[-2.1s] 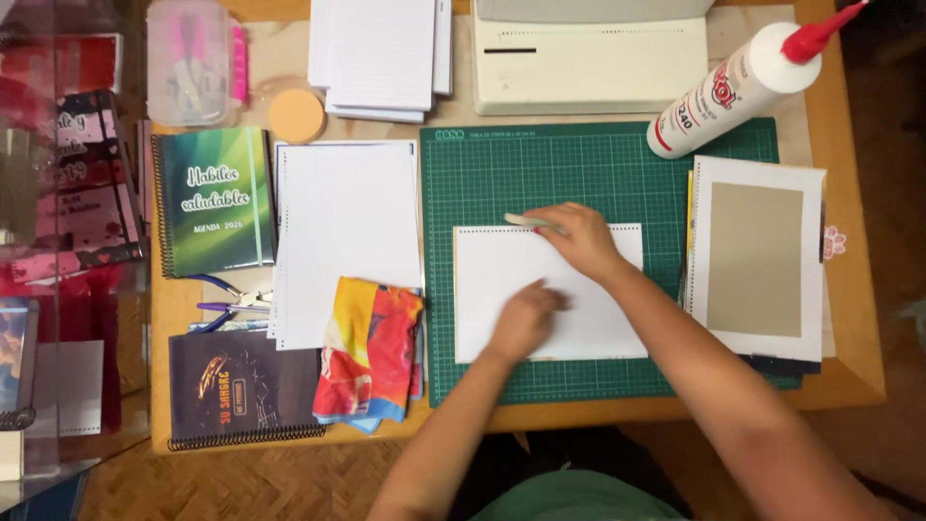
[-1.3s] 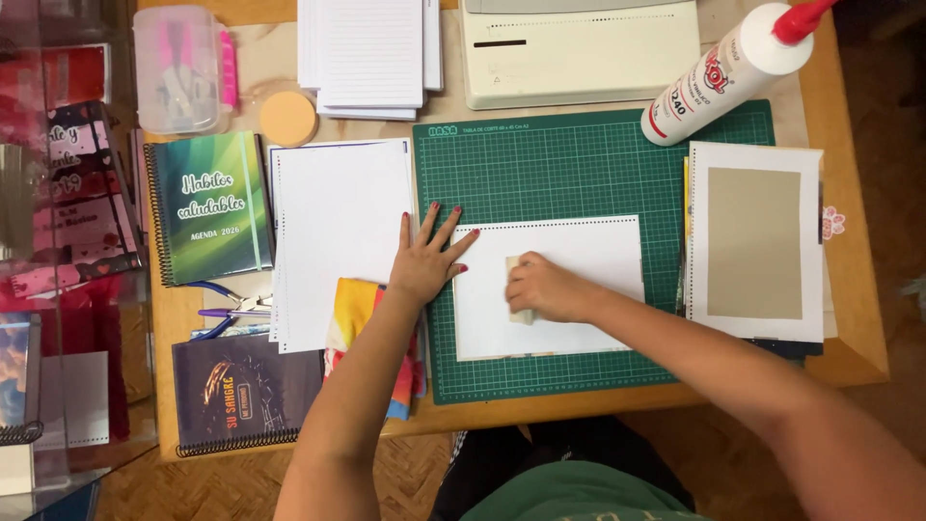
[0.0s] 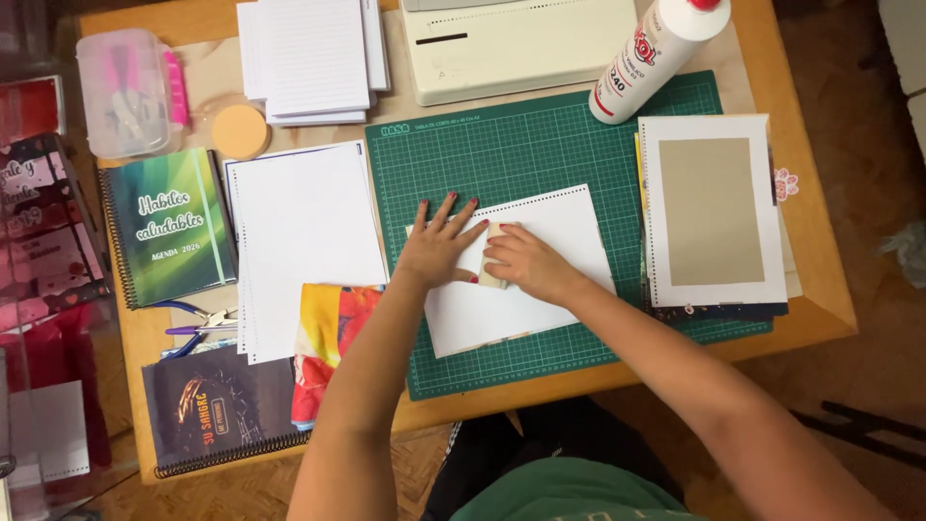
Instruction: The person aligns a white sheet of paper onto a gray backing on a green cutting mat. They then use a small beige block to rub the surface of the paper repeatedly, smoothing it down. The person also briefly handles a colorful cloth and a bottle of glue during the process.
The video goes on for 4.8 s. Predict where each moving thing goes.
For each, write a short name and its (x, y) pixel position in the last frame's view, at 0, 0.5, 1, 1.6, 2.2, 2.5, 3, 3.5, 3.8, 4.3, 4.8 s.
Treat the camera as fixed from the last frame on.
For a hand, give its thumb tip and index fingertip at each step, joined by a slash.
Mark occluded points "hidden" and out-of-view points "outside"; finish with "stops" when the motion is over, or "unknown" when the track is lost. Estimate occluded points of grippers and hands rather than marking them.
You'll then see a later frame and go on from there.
small beige smoothing block: (495, 255) (600, 237) (515, 240) (513, 253) (557, 239) (571, 256) (513, 273) (511, 275) (483, 295) (459, 307) (447, 313)
left hand: (479, 280)/(485, 223) (482, 281)/(488, 224) (480, 280)/(486, 222) (480, 279)/(485, 222) (482, 279)/(486, 221) (482, 279)/(486, 222) (482, 274)/(486, 222) (467, 250)/(485, 222) stops
right hand: (494, 272)/(489, 270) (589, 250)/(587, 253) (508, 258)/(507, 255) (507, 262)/(508, 264) (569, 237)/(559, 239) (573, 261)/(574, 258) (512, 278)/(509, 272) (503, 272)/(517, 251) (472, 293)/(484, 273) (452, 305)/(458, 289) (439, 308)/(449, 297)

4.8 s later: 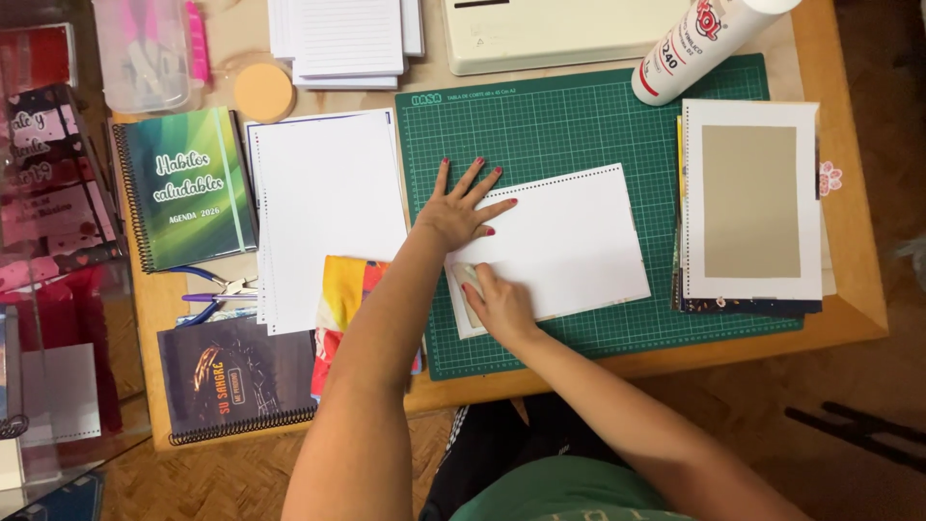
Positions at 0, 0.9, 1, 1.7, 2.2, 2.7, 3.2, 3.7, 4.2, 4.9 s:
small beige smoothing block: (472, 294) (508, 271) (501, 275) (472, 282) (521, 270) (576, 249) (546, 231) (528, 259) (601, 245) (548, 239)
white punched sheet on backing board: (541, 250) (541, 250) (541, 250) (541, 250) (541, 250) (541, 250) (538, 232) stops
left hand: (496, 230)/(512, 201) (460, 239)/(475, 202) (451, 260)/(463, 218) (460, 311)/(456, 232) (463, 312)/(457, 237) (469, 313)/(457, 238) (492, 284)/(483, 200) stops
right hand: (464, 289)/(475, 278) (500, 274)/(516, 249) (497, 278)/(510, 251) (467, 298)/(477, 259) (520, 287)/(521, 249) (572, 268)/(575, 228) (542, 245)/(554, 205) (530, 278)/(528, 239) (601, 260)/(602, 222) (550, 258)/(547, 220)

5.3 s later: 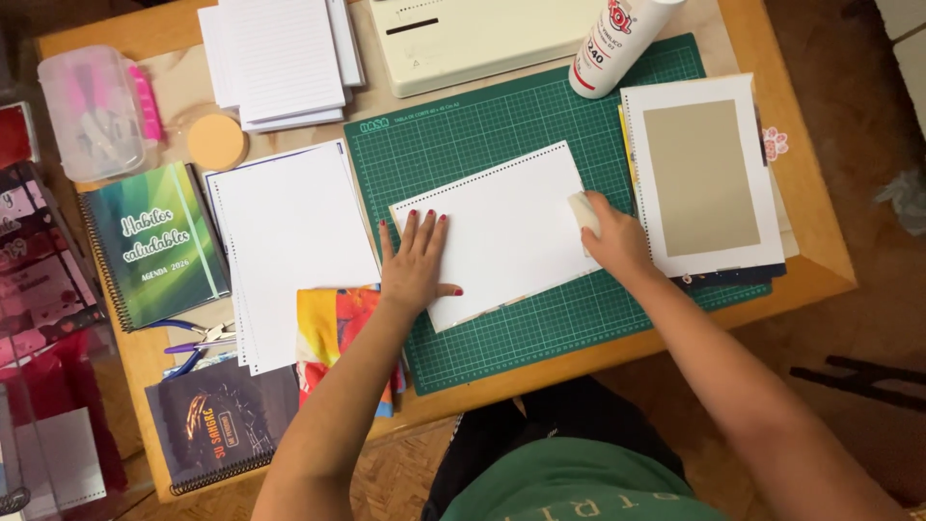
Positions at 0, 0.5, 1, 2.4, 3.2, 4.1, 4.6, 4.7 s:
small beige smoothing block: (584, 219) (505, 196) (570, 161) (480, 247) (529, 205) (553, 177) (575, 212) (567, 184)
colorful red and yellow cloth: (336, 343) (336, 343) (336, 343) (353, 360) (343, 355) stops
left hand: (465, 293)/(444, 218) (464, 293)/(443, 219) (463, 291)/(443, 217) (385, 298)/(373, 296) (505, 250)/(485, 192) (504, 245)/(490, 176) stops
right hand: (587, 233)/(585, 198) (507, 211)/(506, 176) (566, 173)/(582, 146) (479, 238)/(476, 228) (546, 205)/(528, 203) (566, 173)/(551, 176) (590, 207)/(575, 209) (581, 184)/(569, 183)

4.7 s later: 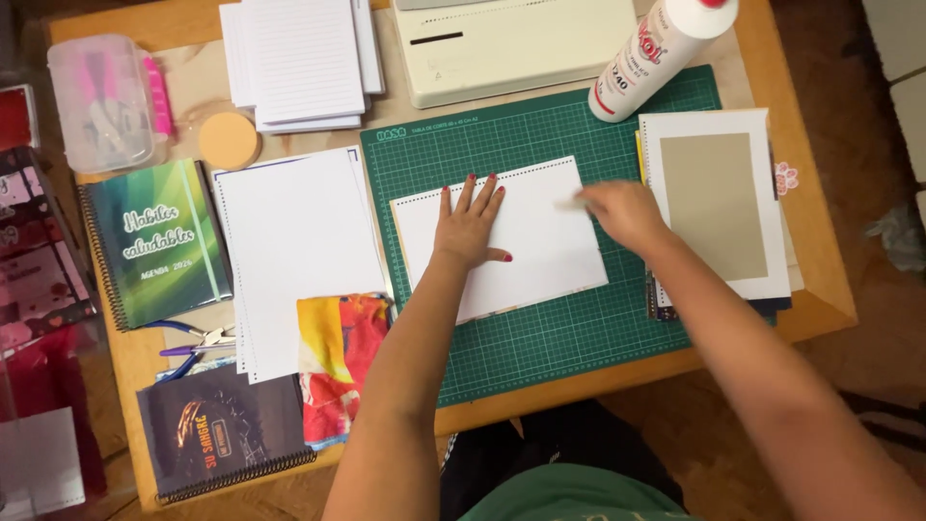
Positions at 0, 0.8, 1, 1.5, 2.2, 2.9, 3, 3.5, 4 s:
small beige smoothing block: (576, 204) (587, 260) (576, 211) (563, 222) (590, 269) (591, 279) (592, 282) (595, 288) (606, 274)
right hand: (590, 204)/(577, 202) (605, 265)/(587, 263) (593, 215)/(579, 208) (574, 219)/(560, 221) (598, 258)/(587, 260) (605, 277)/(592, 278) (607, 280)/(593, 281) (609, 284)/(596, 288) (602, 279)/(593, 251)

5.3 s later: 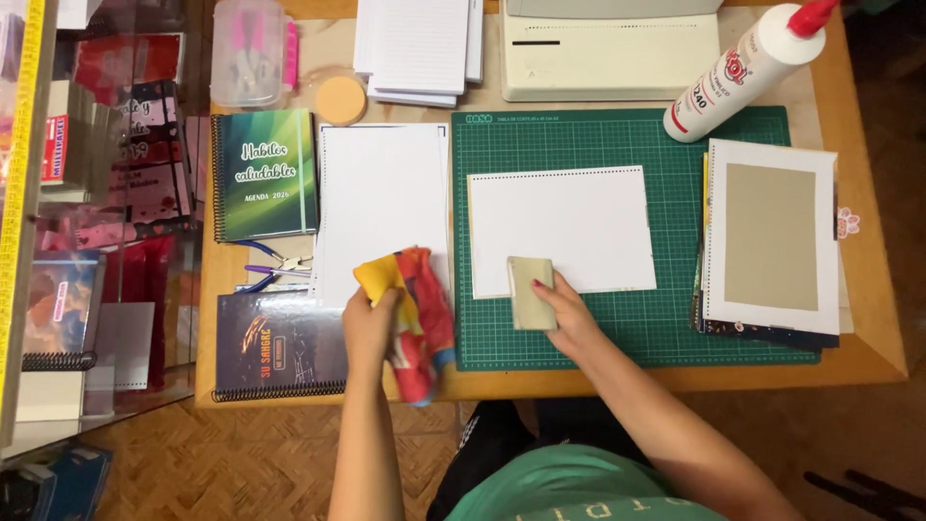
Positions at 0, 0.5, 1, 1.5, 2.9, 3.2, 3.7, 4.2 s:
small beige smoothing block: (531, 292) (484, 297) (508, 268) (533, 239) (662, 254) (670, 237) (631, 186) (628, 242)
colorful red and yellow cloth: (409, 318) (455, 323) (491, 292) (504, 261) (397, 222) (374, 227) stops
left hand: (402, 292)/(391, 289) (416, 285)/(452, 271) (462, 240)/(474, 232) (478, 202)/(496, 203) (359, 169)/(350, 157) (495, 198)/(505, 186) (578, 265)/(576, 209) (578, 266)/(570, 208)
right hand: (536, 288)/(535, 267) (480, 294)/(485, 273) (496, 272)/(506, 236) (514, 235)/(520, 207) (684, 229)/(647, 221) (670, 229)/(659, 207) (644, 185)/(629, 179) (628, 251)/(616, 236)

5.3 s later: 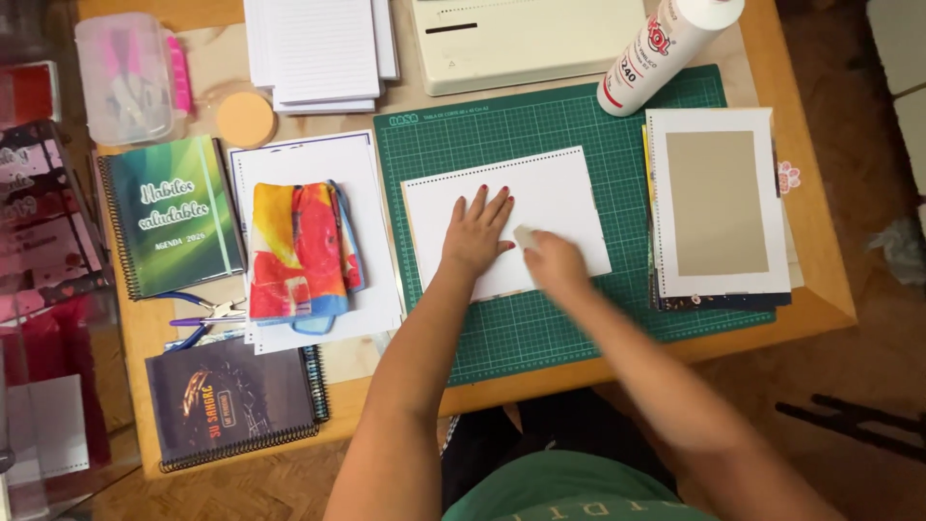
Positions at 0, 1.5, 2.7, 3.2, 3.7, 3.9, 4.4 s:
small beige smoothing block: (530, 242) (613, 240) (611, 243) (547, 245) (397, 248) (360, 254) (416, 268)
colorful red and yellow cloth: (304, 253) (304, 253) (304, 253) (304, 253) (292, 252) (305, 248) (272, 231)
left hand: (514, 244)/(511, 200) (508, 238)/(513, 203) (507, 233)/(512, 197) (417, 237)/(412, 217) (281, 254)/(274, 262) (308, 256)/(311, 250) (252, 239)/(254, 235)
right hand: (524, 250)/(531, 237) (607, 256)/(611, 265) (616, 245)/(600, 210) (548, 243)/(533, 218) (398, 242)/(396, 214) (338, 259)/(346, 224) (410, 259)/(394, 247)

